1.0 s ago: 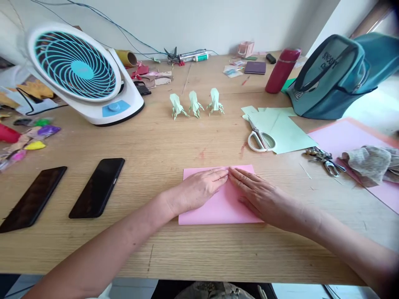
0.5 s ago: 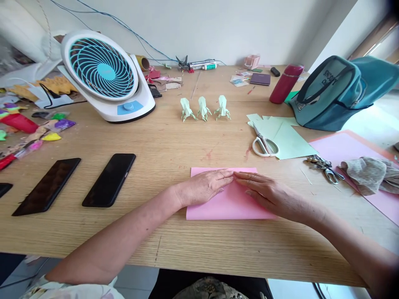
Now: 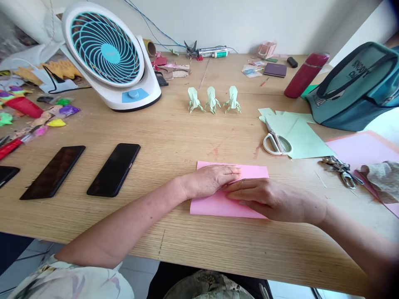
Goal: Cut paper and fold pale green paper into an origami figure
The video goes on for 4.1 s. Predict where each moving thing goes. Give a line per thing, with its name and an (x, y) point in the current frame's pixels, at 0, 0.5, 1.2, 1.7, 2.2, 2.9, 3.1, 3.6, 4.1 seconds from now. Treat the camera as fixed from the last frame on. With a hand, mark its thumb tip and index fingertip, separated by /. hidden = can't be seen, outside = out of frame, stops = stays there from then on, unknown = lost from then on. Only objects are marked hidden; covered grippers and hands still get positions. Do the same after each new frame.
left hand: (231, 181)/(244, 177) (230, 179)/(243, 177) (233, 183)/(242, 177) (237, 184)/(242, 178) (239, 184)/(242, 180) (239, 187)/(242, 181) (239, 186)/(242, 179) (241, 188)/(243, 175) (242, 191)/(244, 179)
right hand: (242, 201)/(224, 203) (240, 212)/(218, 195) (244, 246)/(219, 198) (243, 290)/(208, 227) (219, 234)/(206, 196) outside/(177, 269) (229, 277)/(202, 232) (245, 226)/(219, 198) (252, 276)/(218, 233)

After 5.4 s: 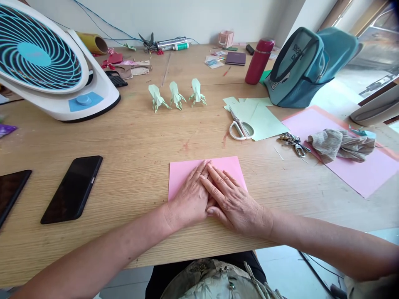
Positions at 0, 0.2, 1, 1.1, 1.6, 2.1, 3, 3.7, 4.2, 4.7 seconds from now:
folded pink paper sheet: (208, 184) (207, 184) (207, 187) (208, 186) (210, 187) (214, 192) (217, 193) (208, 167) (204, 172) (208, 184)
left hand: (219, 200)/(224, 171) (220, 199)/(220, 171) (206, 201)/(198, 171) (206, 201)/(198, 171) (205, 198)/(197, 172) (204, 196)/(198, 171) (201, 191)/(195, 168) (176, 152)/(168, 139) (187, 146)/(186, 146) (192, 152)/(190, 154)
right hand: (206, 214)/(201, 179) (207, 214)/(202, 179) (235, 209)/(231, 180) (241, 216)/(234, 187) (235, 168)/(236, 157) (227, 166)/(232, 162) (232, 166)/(237, 164) (232, 149)/(234, 155) (228, 153)/(231, 161) (225, 164)/(232, 170)

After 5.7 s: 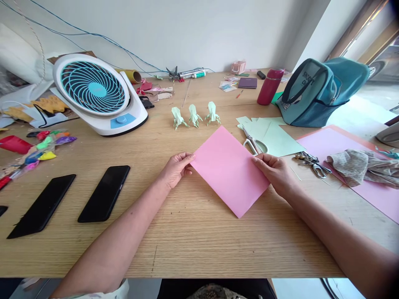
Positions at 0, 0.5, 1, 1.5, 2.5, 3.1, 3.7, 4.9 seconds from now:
folded pink paper sheet: (231, 171) (230, 166) (236, 187) (244, 198) (229, 192) (239, 186) (243, 173) (237, 164)
left hand: (199, 156)/(195, 160) (196, 152)/(194, 156) (204, 157)/(202, 164) (212, 163)/(211, 176) (206, 159)/(203, 170) (214, 165)/(212, 177) (222, 175)/(216, 189) (209, 162)/(208, 172)
right hand: (252, 158)/(253, 166) (254, 157)/(254, 166) (247, 169)/(246, 177) (245, 172)/(245, 179) (243, 172)/(254, 183) (251, 160)/(255, 171) (260, 154)/(257, 161) (257, 165)/(250, 157)

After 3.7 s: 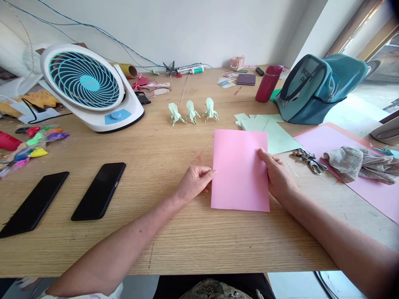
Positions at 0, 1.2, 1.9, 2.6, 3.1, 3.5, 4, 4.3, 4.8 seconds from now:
folded pink paper sheet: (241, 169) (235, 161) (225, 170) (215, 156) (214, 156) (214, 163) (219, 171) (225, 181) (250, 193)
left hand: (220, 172)/(213, 186) (207, 159)/(206, 169) (205, 157)/(209, 160) (199, 153)/(199, 150) (190, 147)/(192, 146) (198, 154)/(195, 147) (201, 156)/(200, 152) (205, 161)/(205, 157) (201, 157)/(202, 148)
right hand: (258, 151)/(255, 158) (255, 162)/(248, 153) (252, 167)/(242, 160) (265, 151)/(238, 153) (245, 162)/(246, 172) (243, 162)/(246, 173) (251, 155)/(241, 149) (245, 169)/(242, 151) (256, 166)/(250, 164)

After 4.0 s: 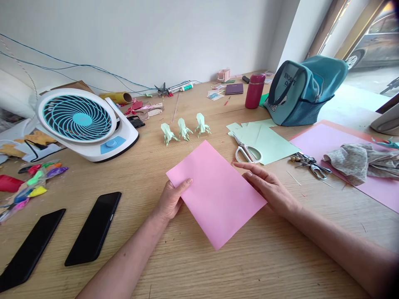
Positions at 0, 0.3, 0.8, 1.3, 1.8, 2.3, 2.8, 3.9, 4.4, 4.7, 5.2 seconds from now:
folded pink paper sheet: (214, 192) (221, 203) (248, 218) (223, 178) (220, 189) (216, 188) (213, 187) (211, 186) (216, 184) (215, 183) (218, 181)
left hand: (193, 179)/(193, 173) (198, 183)/(200, 177) (194, 178)/(195, 168) (202, 189)/(210, 191) (205, 189)/(210, 194) (201, 182)/(203, 191) (197, 180)/(199, 186) (201, 183)/(200, 191) (185, 176)/(198, 183) (190, 180)/(194, 194) (190, 181)/(197, 190)
right hand: (244, 172)/(234, 165) (241, 188)/(234, 169) (249, 186)/(244, 183) (244, 177)/(243, 184) (240, 180)/(234, 185) (244, 170)/(240, 187) (239, 179)/(242, 190) (234, 186)/(242, 194) (237, 178)/(251, 191) (237, 179)/(250, 190) (240, 176)/(249, 187)

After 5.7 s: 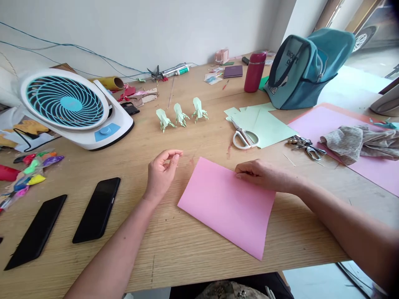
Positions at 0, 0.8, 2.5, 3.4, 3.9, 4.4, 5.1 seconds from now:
left hand: (181, 156)/(183, 154) (231, 215)/(229, 182) (210, 188)/(205, 180) (201, 190)/(210, 184) (238, 222)/(245, 193) (238, 218)/(245, 202) (235, 239)/(240, 209)
right hand: (238, 176)/(245, 183) (254, 199)/(242, 194) (259, 192)/(250, 186) unknown

